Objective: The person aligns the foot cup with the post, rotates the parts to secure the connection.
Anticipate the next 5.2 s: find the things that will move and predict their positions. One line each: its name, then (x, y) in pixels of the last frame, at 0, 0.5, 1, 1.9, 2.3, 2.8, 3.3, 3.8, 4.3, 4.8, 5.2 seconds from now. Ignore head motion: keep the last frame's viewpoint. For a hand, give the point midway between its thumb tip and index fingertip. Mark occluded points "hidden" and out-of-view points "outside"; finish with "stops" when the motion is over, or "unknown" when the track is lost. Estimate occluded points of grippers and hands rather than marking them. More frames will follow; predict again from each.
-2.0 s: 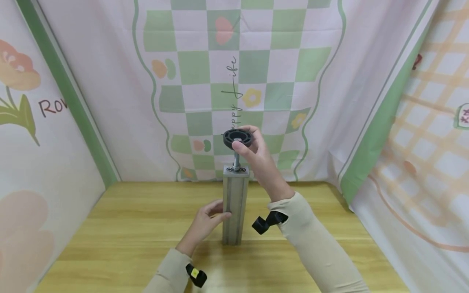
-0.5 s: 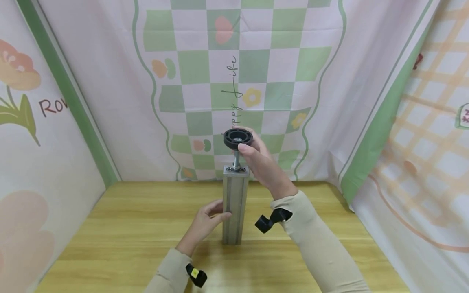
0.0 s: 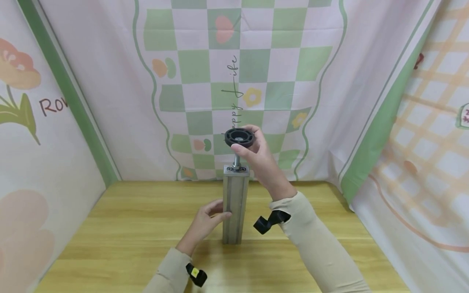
right hand: (247, 136) (249, 131) (251, 128) (246, 137) (247, 137) (247, 137) (250, 126) (249, 132) (249, 136) (248, 135) (249, 128)

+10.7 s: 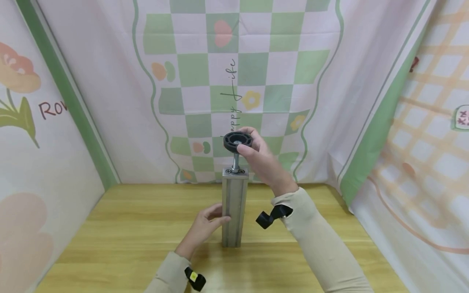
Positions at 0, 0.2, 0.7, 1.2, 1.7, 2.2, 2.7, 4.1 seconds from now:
right hand: (247, 139) (247, 138) (252, 127) (244, 137) (244, 140) (242, 136) (245, 132) (244, 141)

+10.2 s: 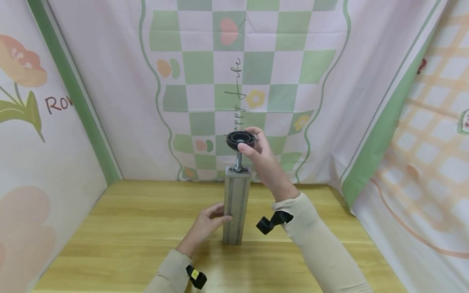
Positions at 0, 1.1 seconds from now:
right hand: (252, 137) (257, 129)

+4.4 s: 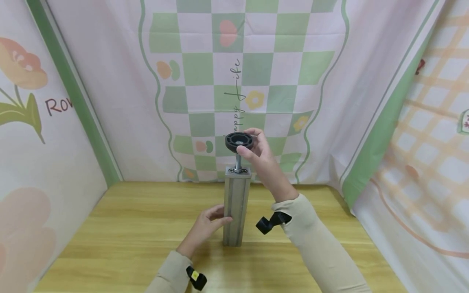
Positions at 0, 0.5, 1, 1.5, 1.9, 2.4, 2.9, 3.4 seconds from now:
right hand: (251, 139) (251, 141) (254, 130) (253, 135) (251, 138) (252, 142) (252, 130) (249, 135)

